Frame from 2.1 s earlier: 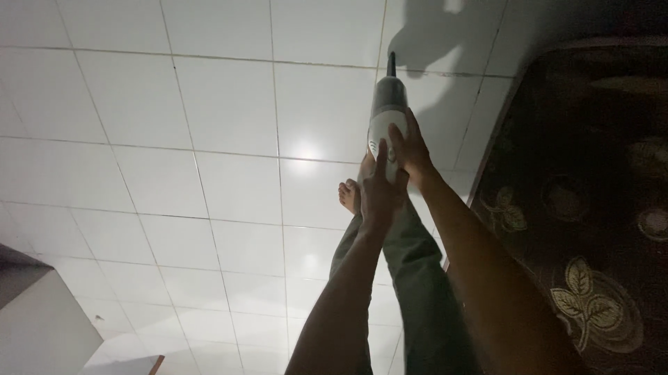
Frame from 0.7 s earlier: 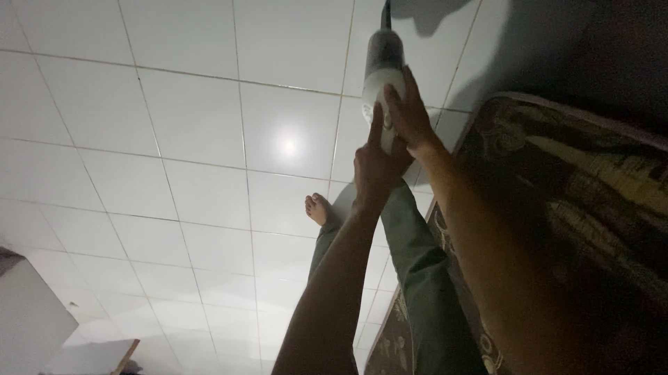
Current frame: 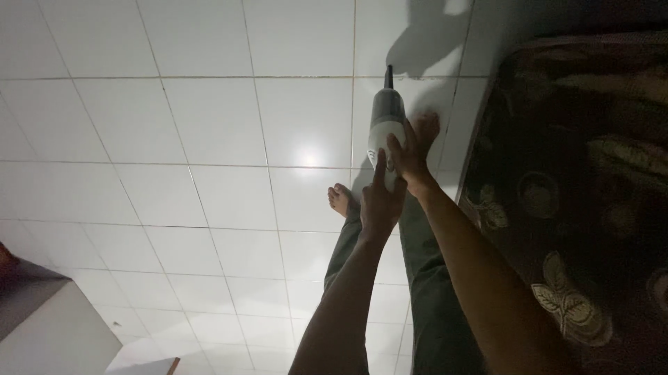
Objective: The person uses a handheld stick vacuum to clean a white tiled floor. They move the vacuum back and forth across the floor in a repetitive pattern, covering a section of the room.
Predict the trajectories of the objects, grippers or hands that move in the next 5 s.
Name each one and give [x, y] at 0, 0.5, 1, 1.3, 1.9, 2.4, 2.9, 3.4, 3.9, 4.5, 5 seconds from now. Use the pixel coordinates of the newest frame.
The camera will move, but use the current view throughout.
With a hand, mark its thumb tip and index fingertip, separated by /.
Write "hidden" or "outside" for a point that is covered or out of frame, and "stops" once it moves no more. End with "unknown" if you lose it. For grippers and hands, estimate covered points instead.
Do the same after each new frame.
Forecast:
white and gray handheld vacuum: [387, 125] [416, 61] outside [436, 29] [413, 120] [446, 63] outside [462, 41] [429, 83] [431, 146] [443, 198]
left hand: [405, 176]/[384, 150] [435, 117]/[410, 89] [460, 50]/[434, 14] [454, 87]/[428, 58] [424, 172]/[406, 145] [453, 126]/[433, 92] [501, 45]/[474, 10] [460, 107]/[444, 70] [412, 139]/[410, 104] [400, 188]/[411, 155] [435, 236]/[460, 213]
right hand: [387, 132]/[403, 115] [414, 67]/[432, 56] [443, 3]/outside [437, 39]/[454, 27] [414, 124]/[422, 122] [447, 68]/[462, 61] [478, 6]/outside [455, 55]/[466, 53] [420, 96]/[441, 87] [420, 150]/[431, 153] [425, 199]/[429, 200]

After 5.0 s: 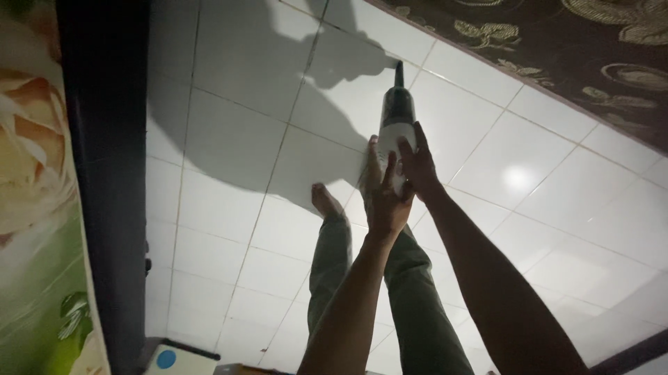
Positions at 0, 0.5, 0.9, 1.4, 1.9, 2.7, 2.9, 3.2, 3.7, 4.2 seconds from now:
white and gray handheld vacuum: [398, 127] [336, 126] [312, 140] [368, 167] [370, 178] [329, 184] [347, 195] [364, 207] [328, 217] [292, 203]
left hand: [417, 169]/[396, 139] [353, 182]/[333, 153] [323, 199]/[304, 171] [371, 218]/[362, 189] [380, 227]/[365, 200] [352, 231]/[327, 208] [360, 242]/[344, 216] [375, 253]/[362, 227] [340, 262]/[327, 236] [303, 259]/[285, 238]
right hand: [398, 139]/[416, 124] [342, 136]/[361, 116] [363, 146]/[373, 143] [365, 177]/[385, 162] [369, 187]/[385, 170] [335, 191]/[347, 170] [347, 202]/[363, 182] [366, 215]/[381, 198] [333, 225]/[349, 206] [356, 211]/[366, 205]

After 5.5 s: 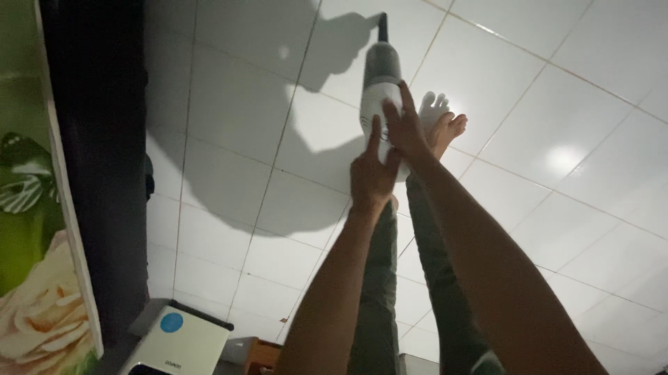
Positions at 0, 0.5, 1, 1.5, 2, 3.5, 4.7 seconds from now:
white and gray handheld vacuum: [380, 89] [325, 89] [390, 109] [416, 120] [356, 103] [374, 148] [358, 156]
left hand: [394, 147]/[374, 116] [350, 144]/[323, 119] [418, 168]/[386, 136] [428, 180]/[411, 147] [380, 163]/[353, 132] [384, 205]/[368, 176] [375, 210]/[357, 183]
right hand: [384, 98]/[399, 82] [333, 100]/[345, 78] [394, 119]/[411, 101] [415, 129]/[433, 111] [361, 110]/[376, 91] [380, 154]/[397, 136] [363, 164]/[383, 143]

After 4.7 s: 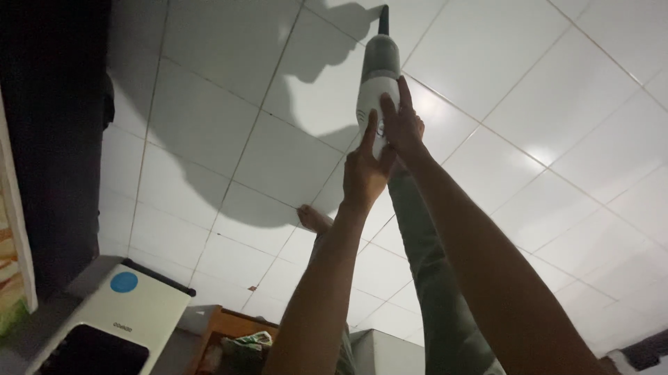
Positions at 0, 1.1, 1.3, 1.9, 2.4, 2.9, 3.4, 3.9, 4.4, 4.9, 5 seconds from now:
white and gray handheld vacuum: [378, 82] [329, 92] [314, 89] [370, 125] [364, 156] [319, 130] [289, 104] [353, 145] [330, 161] [260, 165] [261, 165]
left hand: [393, 145]/[374, 113] [349, 151]/[323, 123] [341, 144]/[313, 119] [382, 186]/[367, 153] [375, 208]/[365, 174] [328, 187]/[314, 156] [312, 162]/[286, 133] [367, 201]/[353, 172] [335, 219]/[326, 187] [279, 217]/[259, 189] [277, 215]/[261, 187]
right hand: [381, 95]/[403, 77] [339, 103]/[353, 82] [326, 99]/[341, 77] [378, 127]/[395, 109] [366, 167]/[386, 139] [324, 141]/[351, 125] [300, 114]/[316, 92] [359, 154]/[379, 135] [339, 161]/[361, 145] [268, 172]/[288, 149] [268, 172]/[288, 151]

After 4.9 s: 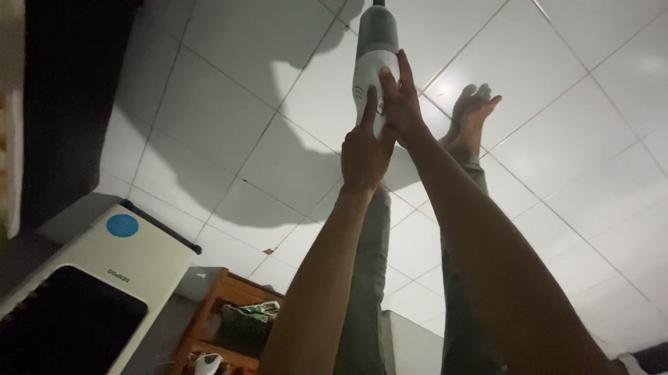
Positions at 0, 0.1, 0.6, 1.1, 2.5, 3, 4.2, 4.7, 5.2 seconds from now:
white and gray handheld vacuum: [376, 57] [375, 59] [436, 81] [475, 87] [440, 127] [381, 126] [407, 147] [329, 153] [316, 163]
left hand: [393, 128]/[372, 88] [389, 127]/[370, 88] [448, 147]/[427, 108] [482, 151]/[467, 116] [445, 189]/[433, 152] [384, 185]/[373, 152] [417, 207]/[405, 173] [342, 209]/[328, 179] [327, 212]/[314, 184]
right hand: [385, 67]/[400, 51] [385, 68]/[399, 54] [443, 92]/[457, 79] [476, 96]/[494, 84] [442, 137]/[458, 123] [384, 133]/[399, 117] [414, 154]/[430, 139] [336, 159]/[358, 140] [325, 212]/[330, 163]

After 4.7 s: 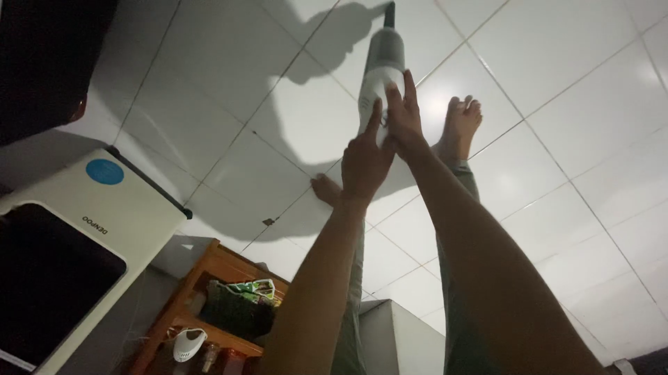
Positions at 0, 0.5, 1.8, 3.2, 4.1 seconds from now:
white and gray handheld vacuum: [382, 73] [369, 77] [352, 60] [333, 127] [384, 136]
left hand: [394, 136]/[379, 102] [374, 140]/[363, 106] [368, 125]/[349, 90] [340, 183]/[326, 151] [392, 193]/[378, 161]
right hand: [388, 82]/[409, 71] [371, 142]/[381, 85] [358, 71]/[377, 58] [341, 140]/[361, 123] [390, 143]/[407, 132]

